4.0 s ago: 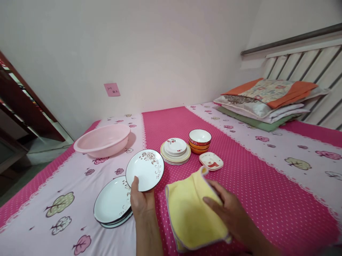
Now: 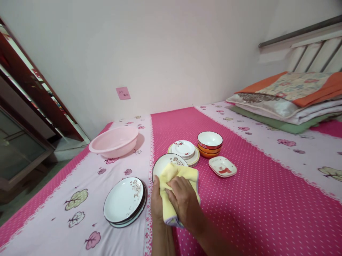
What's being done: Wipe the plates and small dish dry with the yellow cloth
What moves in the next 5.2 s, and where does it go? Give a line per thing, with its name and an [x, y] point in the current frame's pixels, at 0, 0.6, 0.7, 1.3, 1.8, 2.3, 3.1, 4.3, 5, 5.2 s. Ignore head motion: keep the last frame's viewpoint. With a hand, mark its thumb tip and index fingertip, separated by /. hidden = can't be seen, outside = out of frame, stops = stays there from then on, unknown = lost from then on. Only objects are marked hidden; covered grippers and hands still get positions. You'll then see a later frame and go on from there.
yellow cloth with purple trim: [178, 188] [195, 172] [192, 182] [201, 196] [188, 191] [197, 191] [176, 191] [190, 187] [197, 192] [205, 179]
white floral plate with dark rim: [168, 171] [187, 193] [185, 197] [186, 204] [170, 180] [179, 186] [167, 173] [173, 176] [169, 170] [168, 170]
left hand: [159, 173]/[171, 168] [178, 177]/[183, 173] [177, 177]/[183, 173] [184, 187]/[187, 183] [164, 178]/[165, 176] [167, 176]/[168, 171] [152, 177]/[162, 170] [156, 174]/[161, 180] [157, 174]/[160, 177] [158, 174]/[160, 176]
right hand: [168, 187]/[167, 190] [195, 166]/[191, 157] [187, 175]/[186, 158] [188, 182]/[187, 173] [184, 171]/[181, 169] [189, 173]/[187, 169] [178, 175]/[175, 173] [185, 173]/[181, 171] [188, 177]/[187, 171] [201, 164]/[199, 159]

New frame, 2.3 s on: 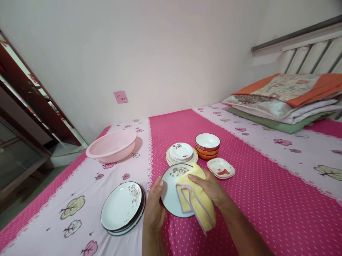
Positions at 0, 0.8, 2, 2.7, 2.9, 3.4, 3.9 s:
yellow cloth with purple trim: [196, 194] [175, 195] [189, 190] [196, 195] [203, 182] [189, 178] [195, 197]
white floral plate with dark rim: [177, 190] [165, 177] [171, 179] [167, 173] [166, 173] [181, 185] [177, 178]
left hand: [165, 180]/[167, 175] [151, 181]/[160, 174] [154, 178]/[159, 184] [156, 178]/[159, 181] [156, 178]/[159, 180] [177, 179]/[178, 179] [167, 179]/[169, 183]
right hand: [187, 176]/[185, 172] [176, 179]/[173, 177] [183, 177]/[180, 174] [187, 180]/[185, 174] [199, 167]/[197, 161] [191, 173]/[186, 165] [197, 190]/[187, 186]

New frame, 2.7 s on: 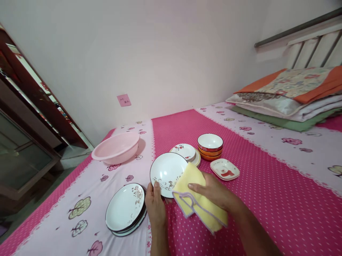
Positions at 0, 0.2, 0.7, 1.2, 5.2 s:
yellow cloth with purple trim: [198, 197] [205, 183] [191, 180] [198, 199] [199, 191]
white floral plate with dark rim: [169, 175] [169, 175] [184, 187] [180, 179] [160, 167]
left hand: [157, 180]/[161, 183] [158, 180]/[161, 182] [179, 181]/[180, 180] [169, 180]/[171, 185] unknown
right hand: [188, 182]/[187, 176] [200, 168]/[198, 163] [193, 175]/[188, 166] [200, 192]/[189, 188] [195, 174]/[189, 167]

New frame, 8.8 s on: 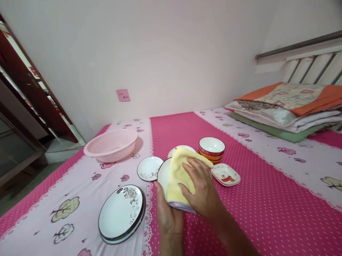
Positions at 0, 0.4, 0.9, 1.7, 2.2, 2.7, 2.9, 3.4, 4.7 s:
yellow cloth with purple trim: [183, 176] [194, 175] [195, 180] [195, 187] [201, 182] [187, 202] [190, 197] [205, 186] [208, 205]
white floral plate with dark rim: [168, 180] [177, 177] [176, 183] [182, 185] [186, 186] [169, 178] [173, 177] [192, 194] [206, 224]
left hand: [159, 180]/[168, 170] [168, 179]/[179, 170] [168, 182]/[180, 172] [170, 180]/[185, 173] [170, 179]/[178, 171] [153, 184]/[164, 174] [159, 181]/[168, 173] [180, 182]/[179, 178] [191, 194]/[194, 191]
right hand: [182, 182]/[182, 165] [185, 176]/[187, 163] [183, 182]/[175, 181] [181, 186]/[175, 191] [198, 170]/[196, 164] [185, 184]/[182, 177] [189, 176]/[186, 172] [205, 167]/[199, 165] [198, 196]/[192, 187]

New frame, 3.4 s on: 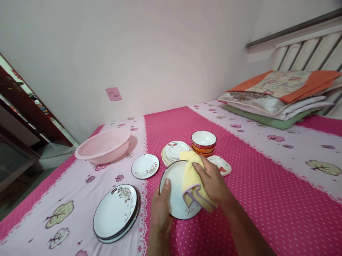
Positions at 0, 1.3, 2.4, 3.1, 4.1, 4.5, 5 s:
yellow cloth with purple trim: [194, 181] [197, 198] [173, 181] [190, 180] [190, 182] [181, 176] [176, 177]
white floral plate with dark rim: [180, 190] [191, 218] [155, 178] [177, 190] [180, 197] [164, 182] [159, 181]
left hand: [171, 178]/[171, 174] [181, 189]/[185, 186] [144, 180]/[146, 173] [160, 176]/[162, 170] [164, 178]/[164, 172] [147, 180]/[144, 176] [144, 179]/[146, 182]
right hand: [194, 161]/[190, 160] [187, 190]/[181, 182] [173, 171]/[170, 167] [185, 173]/[183, 167] [189, 180]/[184, 174] [180, 172]/[175, 166] [174, 170]/[171, 169]

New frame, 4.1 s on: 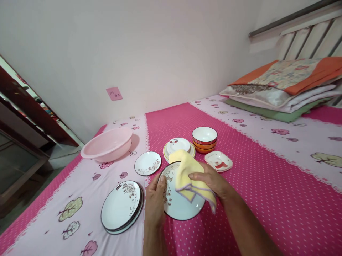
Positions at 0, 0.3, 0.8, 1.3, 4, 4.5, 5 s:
yellow cloth with purple trim: [191, 178] [182, 172] [176, 173] [188, 167] [168, 188] [154, 205] [177, 187]
white floral plate with dark rim: [181, 192] [165, 178] [161, 177] [153, 184] hidden hidden [174, 175]
left hand: [165, 174]/[165, 168] [149, 177]/[147, 173] [146, 176]/[148, 178] [157, 180]/[161, 178] unknown
right hand: [189, 175]/[184, 169] [180, 168]/[176, 163] [174, 166]/[172, 165] [200, 151]/[192, 156] [171, 172]/[166, 167] [161, 185]/[157, 182] unknown

